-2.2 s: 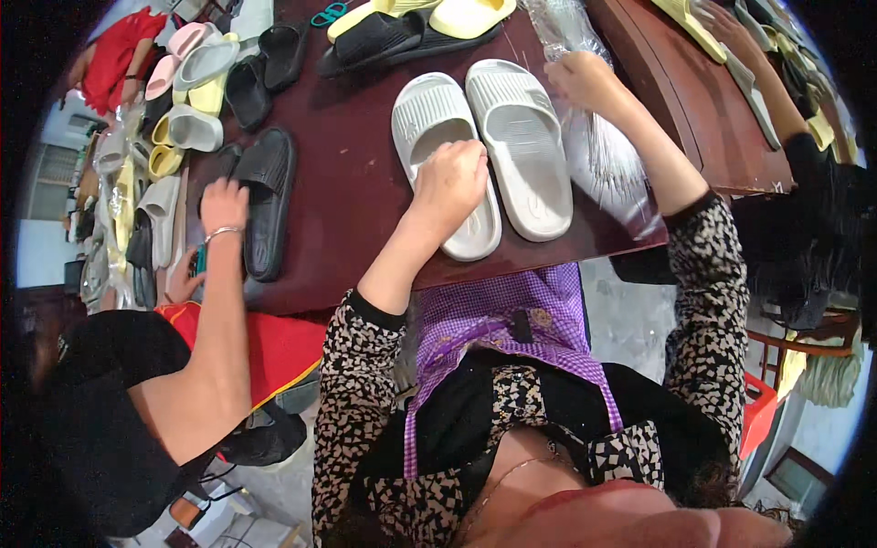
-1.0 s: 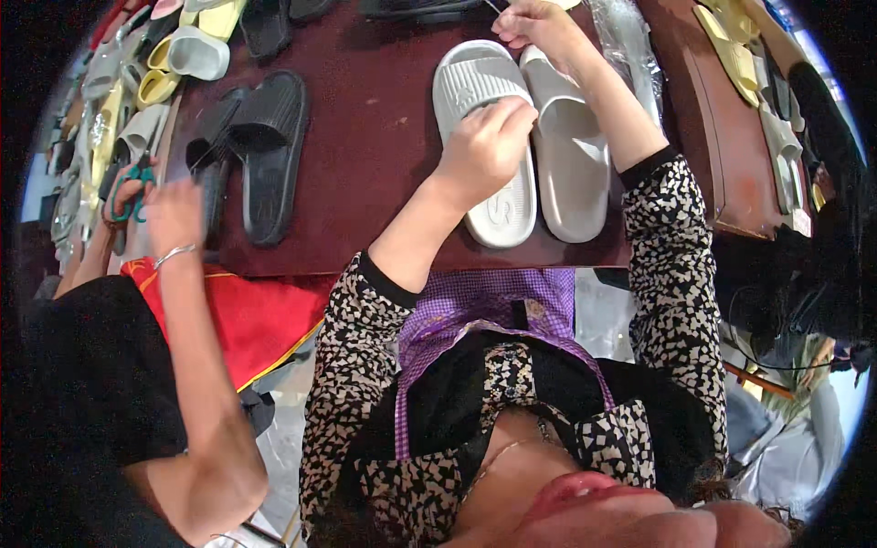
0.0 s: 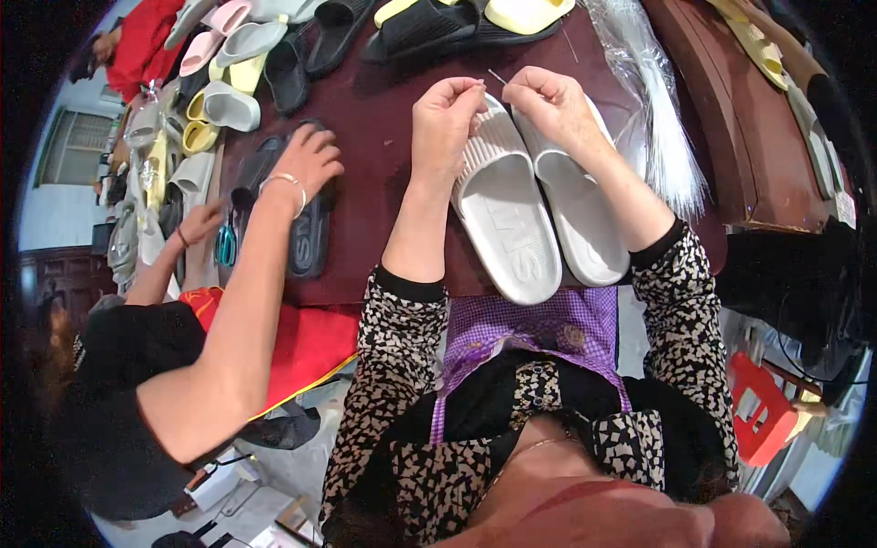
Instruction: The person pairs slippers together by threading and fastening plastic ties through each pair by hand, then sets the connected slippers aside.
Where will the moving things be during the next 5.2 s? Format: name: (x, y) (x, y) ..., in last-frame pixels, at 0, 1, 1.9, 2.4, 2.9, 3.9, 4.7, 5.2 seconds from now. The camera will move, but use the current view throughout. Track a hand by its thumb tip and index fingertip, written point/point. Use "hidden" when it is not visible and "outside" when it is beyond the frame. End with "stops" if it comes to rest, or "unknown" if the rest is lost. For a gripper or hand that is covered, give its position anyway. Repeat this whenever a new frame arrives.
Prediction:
light grey slipper: (503, 203) (503, 203) (503, 203) (507, 202) (584, 174) (751, 138) stops
light grey slipper: (578, 196) (578, 196) (578, 196) (570, 181) (640, 143) (792, 164) stops
pair of yellow slippers: (525, 12) (525, 12) (525, 12) (525, 12) (525, 12) (556, 31) (733, 36) (742, 75)
thin plastic tie: (493, 78) (495, 97) hidden hidden hidden hidden hidden hidden
left hand: (481, 87)/(483, 86) (487, 93)/(491, 93) (457, 86)/(461, 82) (475, 99)/(475, 95) (438, 116)/(437, 107) (458, 109)/(453, 98) unknown
right hand: (512, 90)/(508, 97) (509, 99)/(503, 97) (565, 102)/(556, 89) (535, 169)/(529, 138) (623, 136)/(618, 111) (542, 45)/(540, 58) (724, 20)/(716, 17) outside/(490, 4)

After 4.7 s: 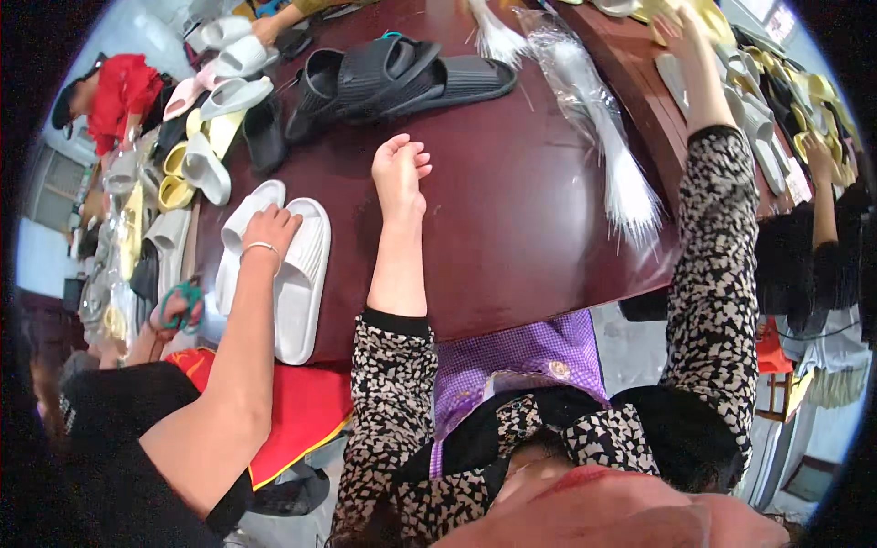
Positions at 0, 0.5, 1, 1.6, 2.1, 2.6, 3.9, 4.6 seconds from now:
pair of yellow slippers: (692, 19) (702, 87) stops
black slipper: (329, 82) (329, 82) (342, 52) (495, 123) (422, 188) (460, 207) (463, 185) (463, 172)
black slipper: (384, 73) (384, 73) (439, 41) (580, 165) (597, 227) (546, 192) (537, 168) (537, 168)
right hand: (682, 10)/(674, 10) (459, 5)/(460, 18) (527, 30)/(516, 30) (641, 188)/(627, 172) (655, 229)/(642, 213) (563, 80)/(560, 73) (608, 233)/(603, 228) (607, 151)/(602, 133)

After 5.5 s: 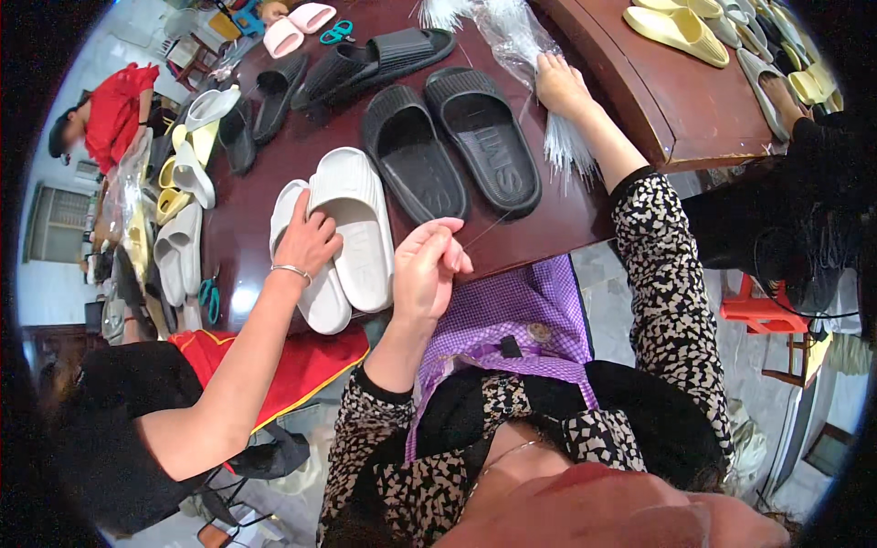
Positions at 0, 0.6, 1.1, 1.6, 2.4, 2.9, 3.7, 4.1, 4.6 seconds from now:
black slipper: (414, 155) (414, 155) (414, 155) (414, 155) (416, 154) (421, 156) (434, 159) (430, 158) (454, 190)
thin plastic tie: (486, 230) (458, 153) (519, 168) (521, 225) (487, 126) (472, 74) (396, 71) (416, 54) (455, 84)
left hand: (445, 225)/(459, 218) (457, 208)/(474, 208) (450, 228)/(449, 215) (488, 247)/(481, 244) (458, 140)/(450, 147) (469, 138)/(461, 143) (477, 140)/(479, 138) (477, 135)/(475, 114) (445, 110)/(445, 97)
right hand: (544, 73)/(542, 56) (489, 180)/(458, 168) (605, 93)/(589, 85) (511, 166)/(501, 164) (504, 83)/(492, 73) (477, 48)/(493, 41) (400, 58)/(400, 56) (406, 30)/(408, 34) (448, 46)/(449, 51)

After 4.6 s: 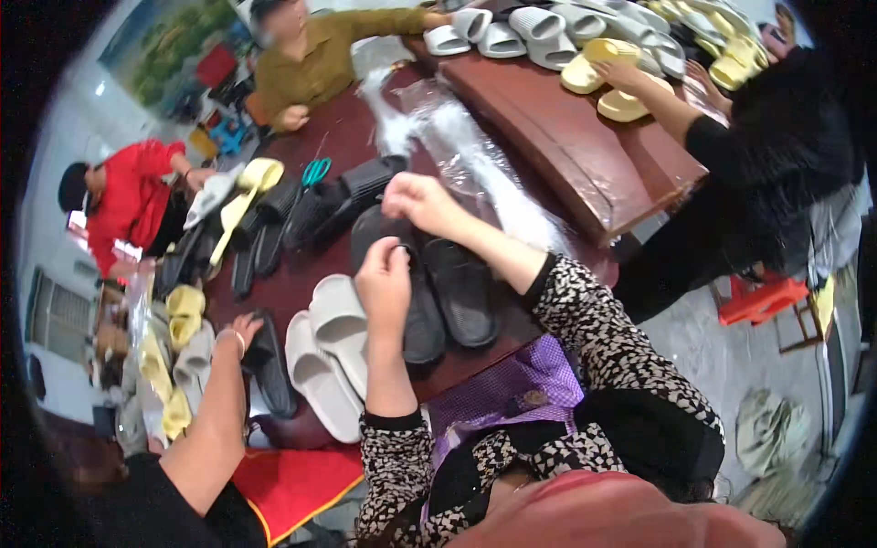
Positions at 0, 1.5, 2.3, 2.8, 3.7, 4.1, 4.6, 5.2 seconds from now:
thin plastic tie: (397, 230) (392, 215) (399, 211) (397, 230) hidden hidden hidden hidden
left hand: (395, 252)/(393, 242) (388, 213)/(388, 213) (392, 212)/(392, 213) (387, 225)/(389, 226) (375, 215)/(369, 207) (65, 377)/(121, 30) (160, 202)/(165, 181) (312, 337)/(318, 351)
right hand: (385, 201)/(386, 204) (401, 212)/(402, 213) (403, 212)/(404, 209) (403, 222)/(404, 225) (408, 204)/(405, 202) (616, 129)/(520, 212) (763, 486)/(555, 527) (818, 333)/(697, 463)

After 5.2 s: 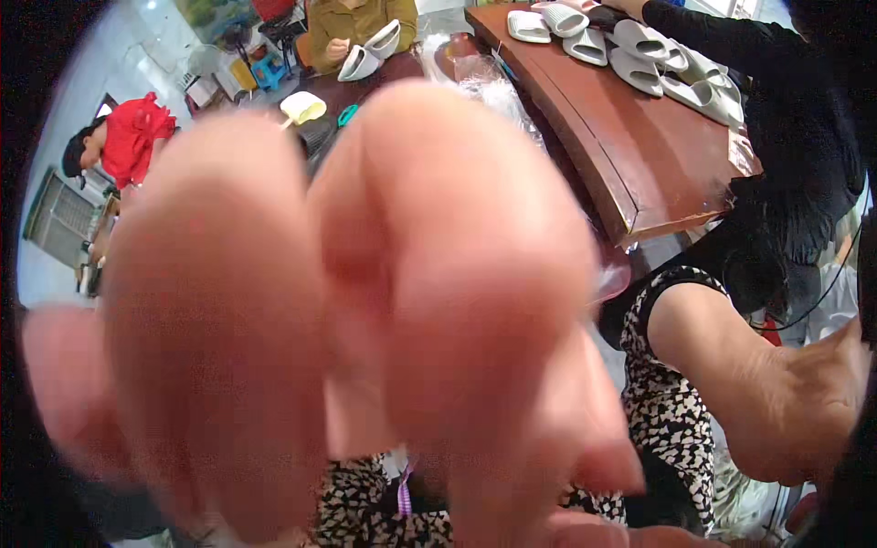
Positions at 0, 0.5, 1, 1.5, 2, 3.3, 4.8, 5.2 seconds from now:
black slipper: (454, 286) (454, 286) (454, 286) (454, 286) (427, 255) (540, 175) (607, 105) (607, 105)
black slipper: (498, 278) (498, 278) (498, 278) (498, 278) (492, 260) (606, 138) (662, 118) (662, 118)
off-white slipper: (350, 213) (350, 213) (350, 213) (350, 213) (350, 213) (328, 222) (369, 198) (372, 210)
off-white slipper: (367, 288) (367, 288) (367, 288) (367, 288) (367, 288) (367, 288) (376, 161) (393, 172)
left hand: (338, 294)/(345, 311) (335, 222)/(375, 224) unknown

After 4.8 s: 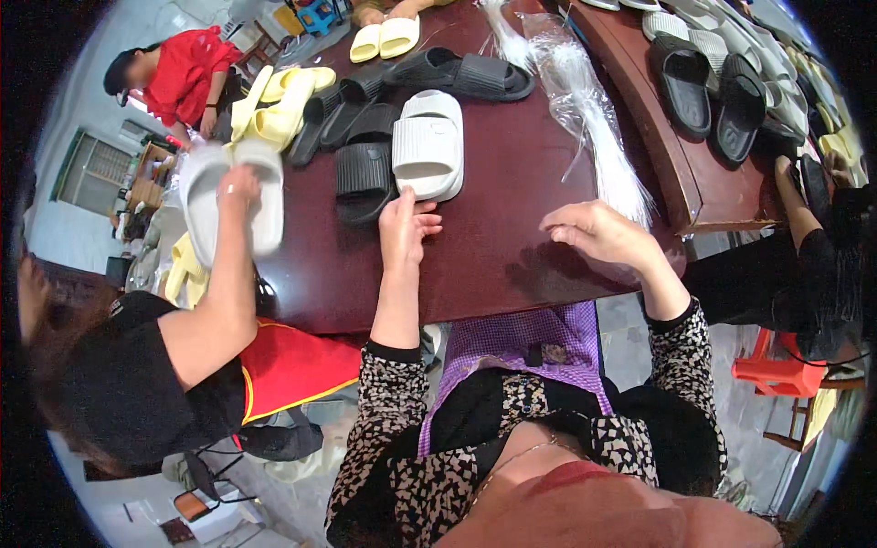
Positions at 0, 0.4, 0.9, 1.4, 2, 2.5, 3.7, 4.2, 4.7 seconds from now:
off-white slipper: (426, 155) (428, 168) (453, 227) (478, 248) (420, 277) (468, 220) (456, 216) stops
off-white slipper: (436, 115) (453, 127) (502, 167) (547, 207) (606, 203) (535, 203) stops
left hand: (405, 188)/(420, 194) (411, 206)/(424, 201) (406, 275)/(422, 262) (419, 274)/(428, 256) (343, 236)/(353, 219) (450, 142)/(441, 126) (509, 203)/(515, 188) stops
right hand: (557, 234)/(548, 223) (556, 251)/(548, 241) (577, 184)/(561, 185) (605, 173)/(588, 180) (670, 136)/(657, 129) (563, 102)/(559, 97) (589, 136)/(584, 130) (590, 142)/(586, 136) (596, 139)/(592, 136)

